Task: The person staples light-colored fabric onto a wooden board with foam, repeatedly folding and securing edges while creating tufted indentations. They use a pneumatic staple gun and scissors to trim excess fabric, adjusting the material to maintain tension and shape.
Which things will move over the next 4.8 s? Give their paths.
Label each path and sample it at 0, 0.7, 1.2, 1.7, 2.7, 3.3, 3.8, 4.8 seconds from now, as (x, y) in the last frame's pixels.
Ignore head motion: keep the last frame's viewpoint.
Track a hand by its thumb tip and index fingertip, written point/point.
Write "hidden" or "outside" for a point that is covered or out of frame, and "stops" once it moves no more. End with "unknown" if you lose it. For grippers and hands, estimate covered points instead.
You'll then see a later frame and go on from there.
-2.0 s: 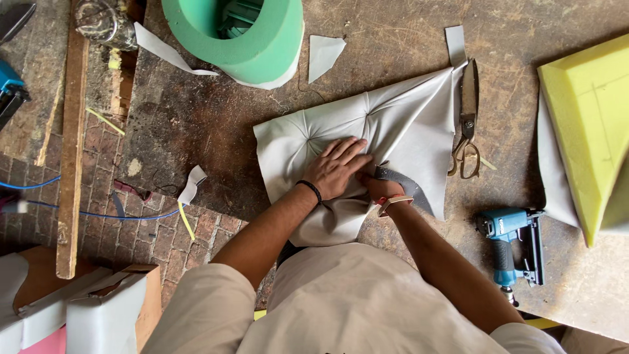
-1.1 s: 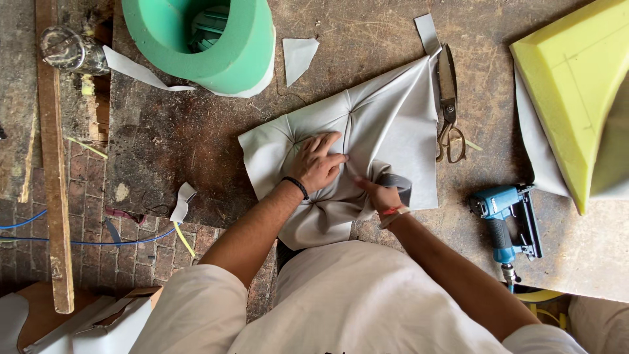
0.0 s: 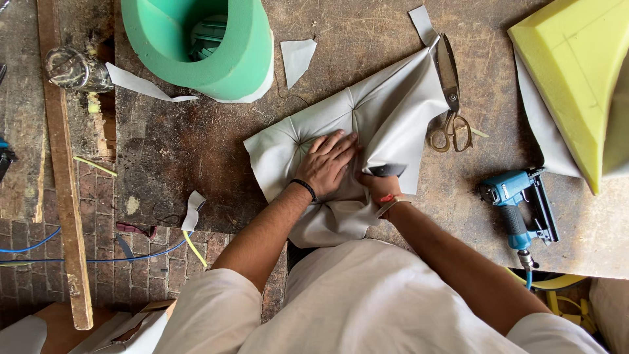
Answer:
foam-padded wooden board covered in light grey fabric: (346, 148) (341, 147) (343, 149) (346, 151) (347, 151) (349, 155) (350, 150) (346, 188)
left hand: (347, 164)/(358, 145) (342, 238)/(325, 197) (331, 235)/(319, 207) (339, 232)/(325, 209) (335, 244)/(335, 215) (323, 233)/(331, 229) (312, 189)/(303, 186) (310, 232)/(324, 231)
right hand: (351, 167)/(358, 160) (350, 164)/(363, 163) (352, 158)/(351, 149) (373, 187)/(380, 182) (364, 204)/(372, 202) (357, 246)/(357, 237) (339, 235)/(337, 220) (314, 257)/(324, 251)

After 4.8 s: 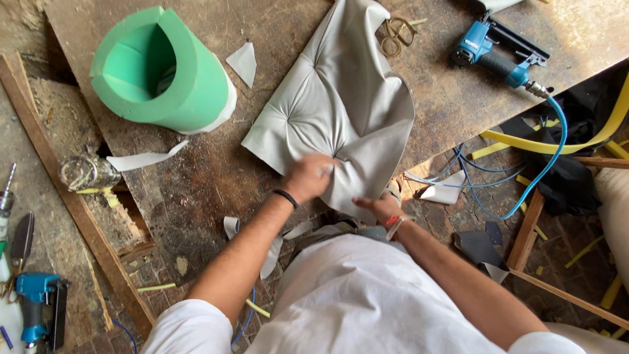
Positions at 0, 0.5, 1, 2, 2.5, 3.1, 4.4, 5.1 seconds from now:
foam-padded wooden board covered in light grey fabric: (336, 116) (323, 123) (314, 131) (349, 132) (348, 135) (350, 133) outside (333, 85)
left hand: (329, 166)/(340, 159) (307, 183)/(281, 161) (279, 163)/(250, 165) (395, 162)/(402, 156) (390, 168)/(399, 167) (376, 211)/(393, 185) (433, 207)/(411, 103) (331, 10)/outside
right hand: (351, 197)/(358, 194) (395, 176)/(404, 160) (355, 191)/(360, 187) (406, 170)/(406, 167) (407, 187)/(409, 183) (407, 173)/(415, 173) outside (357, 22)/(352, 46)

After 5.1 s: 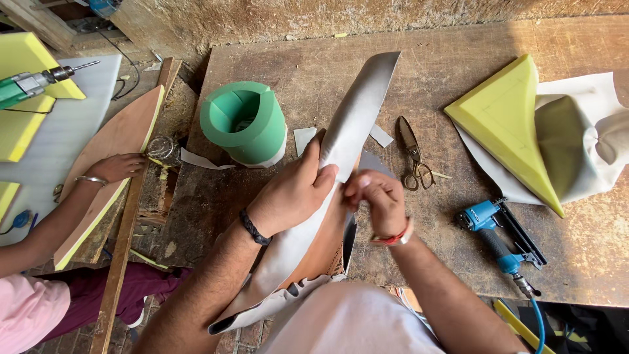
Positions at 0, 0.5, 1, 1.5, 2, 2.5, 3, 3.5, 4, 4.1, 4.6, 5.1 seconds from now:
foam-padded wooden board covered in light grey fabric: (314, 211) (319, 207) (314, 213) (305, 212) (300, 198) (308, 214) (313, 231) (316, 233) (307, 233) (306, 232) (305, 224) (306, 220)
large brass-handled scissors: (414, 154) (414, 154) (414, 154) (414, 154) (414, 154) (414, 154) (388, 152) (300, 202) (232, 241) (232, 240) (265, 236) (236, 268)
blue pneumatic staple gun: (496, 231) (494, 226) (426, 209) (389, 192) (426, 200) (467, 230) (463, 236) stops
left hand: (331, 172)/(318, 139) (328, 166)/(314, 127) (327, 168)/(316, 126) (326, 165)/(314, 120) (318, 162)/(313, 122) (273, 199)/(275, 183) (261, 260)/(255, 246) (258, 272)/(252, 270) (259, 265)/(259, 266) (258, 263)/(257, 264) (252, 263)/(251, 264) (252, 276)/(252, 276)
right hand: (361, 179)/(353, 190) (464, 240)/(505, 221) (425, 245)/(431, 232) (379, 224)/(384, 202) (421, 223)/(432, 211) (450, 215)/(448, 208) (399, 168)/(409, 165) (356, 216)/(369, 202) (293, 230)/(290, 219) (291, 227)/(291, 216) (318, 237)/(324, 223) (274, 262)/(296, 273)

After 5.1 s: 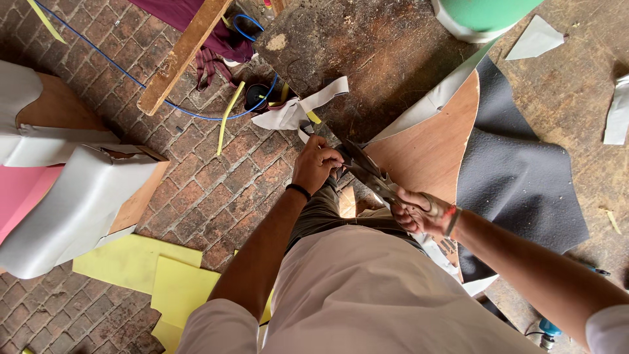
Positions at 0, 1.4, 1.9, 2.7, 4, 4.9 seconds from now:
foam-padded wooden board covered in light grey fabric: (447, 162) (552, 143) (536, 218) (560, 222) (500, 214) (500, 214)
large brass-handled scissors: (381, 184) (598, 237) (599, 252) stops
blue pneumatic staple gun: (555, 325) (555, 325) (555, 325) (555, 325) (560, 317) (538, 290)
left hand: (339, 160)/(340, 162) (550, 121)/(563, 72) (558, 230)/(569, 187) (550, 208)/(577, 206) (497, 216)/(518, 187) (475, 208)/(521, 185)
right hand: (394, 187)/(402, 212) (558, 237)/(556, 241) (556, 208)/(566, 187) (607, 250)/(566, 237) (504, 294)/(556, 315) (476, 282)/(496, 264)

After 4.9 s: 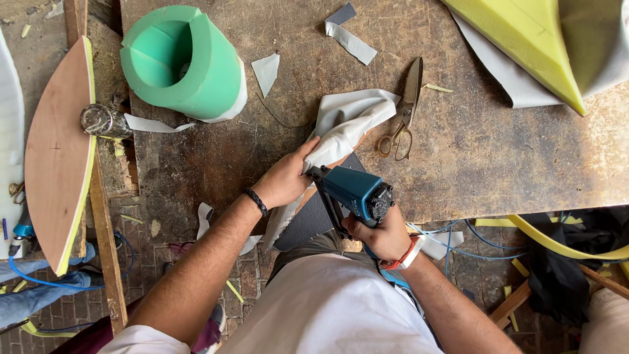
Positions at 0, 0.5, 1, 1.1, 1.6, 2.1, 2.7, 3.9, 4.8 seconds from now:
foam-padded wooden board covered in light grey fabric: (329, 162) (328, 164) (342, 161) (344, 162) (344, 165) (348, 170) (341, 157) (338, 148) (335, 146)
blue pneumatic staple gun: (352, 195) (390, 186) (457, 166) stops
left hand: (311, 177)/(316, 136) (319, 176)/(312, 132) (365, 220)/(341, 164) (367, 226)/(348, 169) (368, 226)/(353, 170) (369, 214)/(363, 178) (343, 191)/(349, 178) (353, 192)/(363, 166) (320, 140)/(326, 136)
right hand: (347, 222)/(346, 197) (380, 208)/(387, 206) (416, 170)/(406, 177) (396, 174)/(377, 186) (395, 171)/(385, 173) (380, 202)/(380, 195) (359, 184)/(362, 182) (373, 193)/(376, 190) (328, 154)/(333, 149)

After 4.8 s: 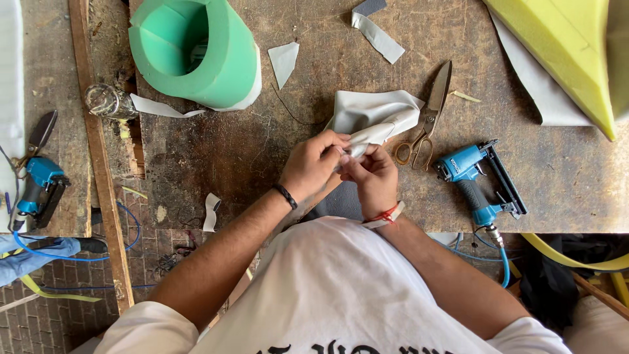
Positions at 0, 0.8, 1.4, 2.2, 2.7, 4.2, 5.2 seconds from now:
foam-padded wooden board covered in light grey fabric: (354, 152) (340, 157) (335, 155) (340, 164) (342, 164) (334, 170) (331, 171)
blue pneumatic staple gun: (477, 182) (477, 182) (477, 182) (456, 190) (378, 202) (408, 174) (509, 174)
left hand: (339, 146)/(345, 141) (324, 139)/(330, 144) (336, 138)/(330, 152) (336, 153)/(321, 160) (339, 153)/(327, 159) (355, 146)/(370, 122) (305, 165)/(334, 139)
right hand: (346, 160)/(351, 154) (336, 147)/(323, 158) (328, 150)/(326, 156) (431, 200)/(454, 192) (362, 209)/(361, 203) (394, 184)/(394, 182) (487, 186)/(517, 159)

